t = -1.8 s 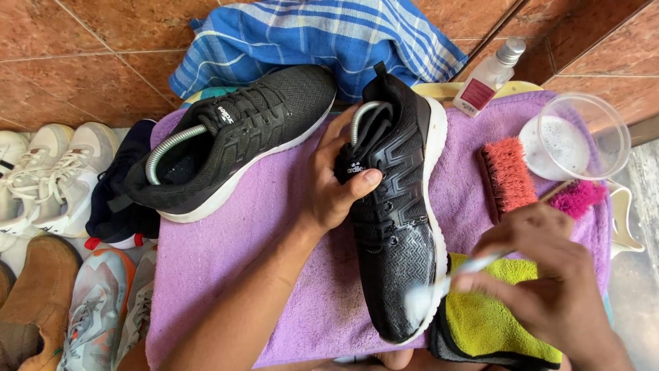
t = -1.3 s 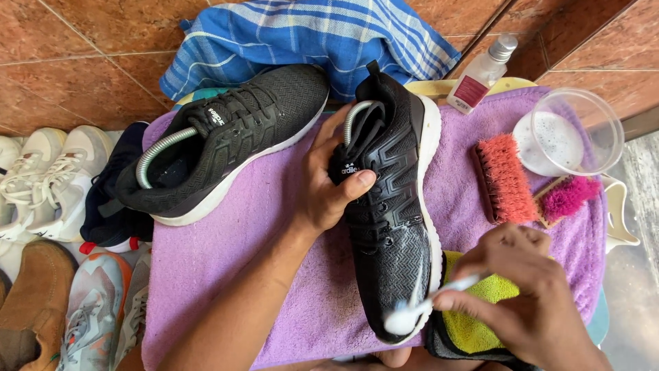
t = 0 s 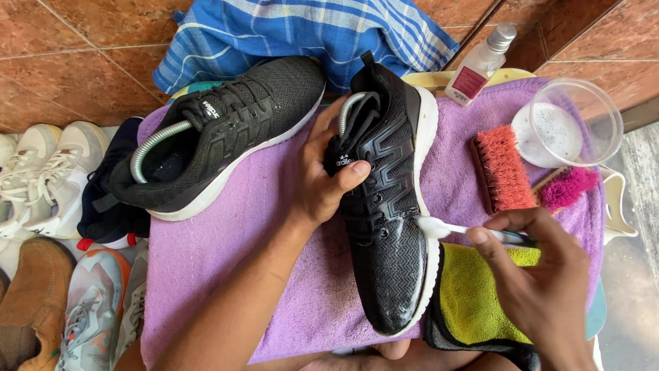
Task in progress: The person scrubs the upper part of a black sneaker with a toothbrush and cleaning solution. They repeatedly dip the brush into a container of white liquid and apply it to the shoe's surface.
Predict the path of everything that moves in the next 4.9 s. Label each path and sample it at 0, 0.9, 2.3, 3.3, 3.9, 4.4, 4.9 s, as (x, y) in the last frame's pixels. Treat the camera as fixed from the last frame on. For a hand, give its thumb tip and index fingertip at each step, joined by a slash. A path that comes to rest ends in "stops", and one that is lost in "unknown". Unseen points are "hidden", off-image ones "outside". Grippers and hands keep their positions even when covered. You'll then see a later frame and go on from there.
white and blue toothbrush: (478, 233) (455, 267) (457, 248) (614, 132) (587, 141) (577, 157) (560, 184)
right hand: (471, 233)/(488, 230) (439, 279)/(454, 270) (442, 258)/(452, 249) (635, 140)/(627, 134) (618, 137)/(603, 134) unknown

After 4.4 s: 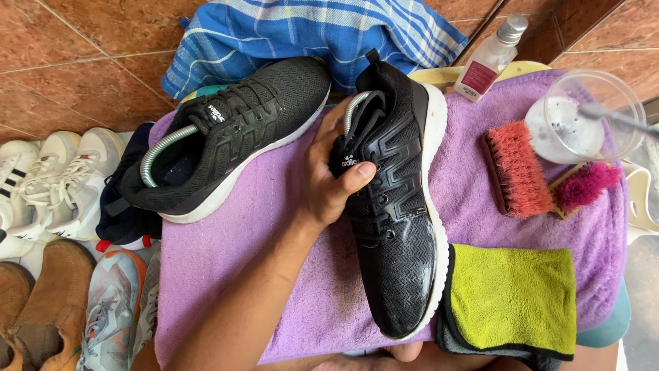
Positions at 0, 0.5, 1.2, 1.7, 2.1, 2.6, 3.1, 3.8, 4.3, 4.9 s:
white and blue toothbrush: (597, 152) (577, 181) (460, 268) (459, 268) (462, 259) (463, 277) (465, 289) (488, 244) (480, 213) (467, 271)

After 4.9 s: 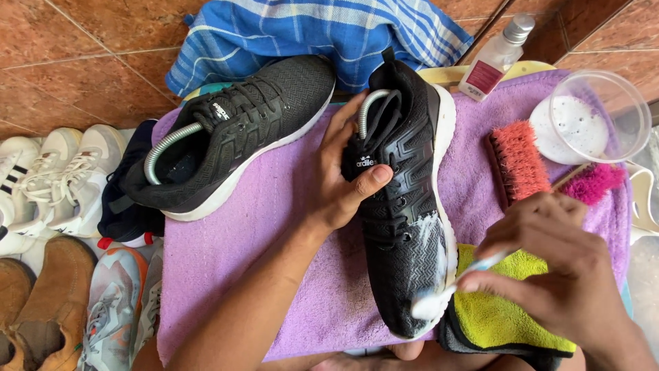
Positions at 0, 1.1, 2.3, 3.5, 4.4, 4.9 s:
white and blue toothbrush: (471, 272) (476, 297) (468, 285) (463, 309) (482, 239) (461, 281)
left hand: (386, 172)/(382, 109) (399, 194)/(390, 120) (385, 176)/(381, 107) (385, 178)/(381, 110) (385, 178)/(380, 106) (379, 176)/(378, 105)
right hand: (459, 291)/(476, 271) (461, 316)/(487, 291) (457, 301)/(467, 282) (449, 319)/(468, 300) (472, 239)/(502, 232) (451, 288)/(458, 279)

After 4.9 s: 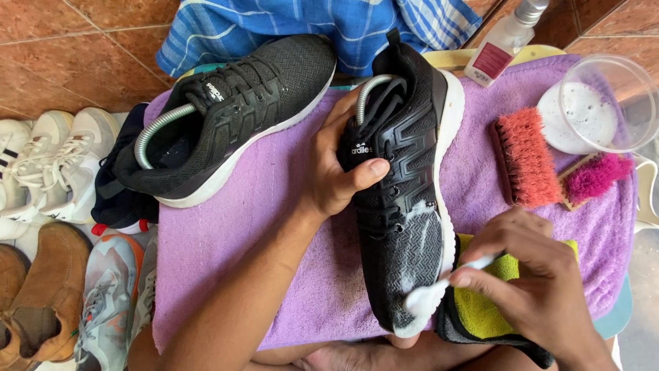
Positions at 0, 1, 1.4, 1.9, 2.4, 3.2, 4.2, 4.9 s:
white and blue toothbrush: (463, 272) (488, 258) (490, 284) (465, 340) (467, 257) (465, 265) (483, 246) (474, 257)
right hand: (453, 279)/(460, 270) (482, 259)/(513, 254) (485, 284)/(506, 276) (459, 350)/(475, 325) (456, 261)/(493, 252) (451, 275)/(481, 254) (472, 257)/(493, 249) (463, 265)/(476, 256)

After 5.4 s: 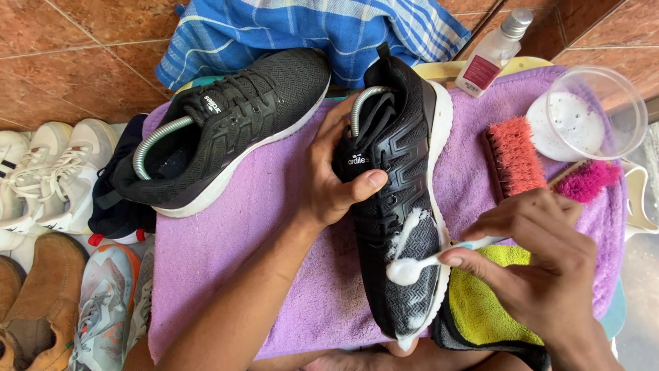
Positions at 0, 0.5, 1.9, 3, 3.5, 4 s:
black sneaker with white sole: (397, 195) (398, 195) (400, 195) (402, 195) (400, 197) (383, 177)
white and blue toothbrush: (453, 251) (450, 242) (477, 220) (486, 246) (473, 250) (489, 249)
left hand: (379, 174)/(373, 100) (381, 175)/(374, 102) (382, 174)/(378, 103) (380, 175)/(376, 100) (382, 176)/(380, 106) (381, 164)/(359, 139)
right hand: (441, 259)/(462, 243) (441, 251)/(462, 237) (469, 220)/(487, 214) (474, 252)/(489, 238) (460, 261)/(483, 239) (481, 252)/(511, 238)

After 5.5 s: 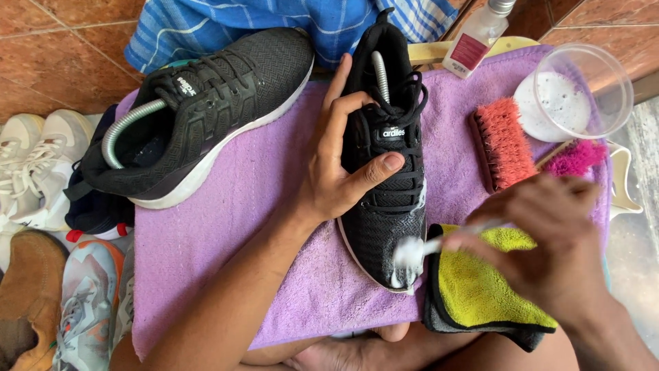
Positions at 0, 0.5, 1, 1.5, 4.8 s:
white and blue toothbrush: (461, 235) (441, 255) (446, 256) (473, 217) hidden
left hand: (395, 161)/(376, 99) (397, 162)/(377, 102) (395, 162)/(377, 102) (396, 161)/(377, 102) (375, 155)/(356, 108)
right hand: (442, 246)/(467, 231) (424, 272)/(445, 256) (432, 275)/(447, 256) (466, 222)/(483, 215) unknown

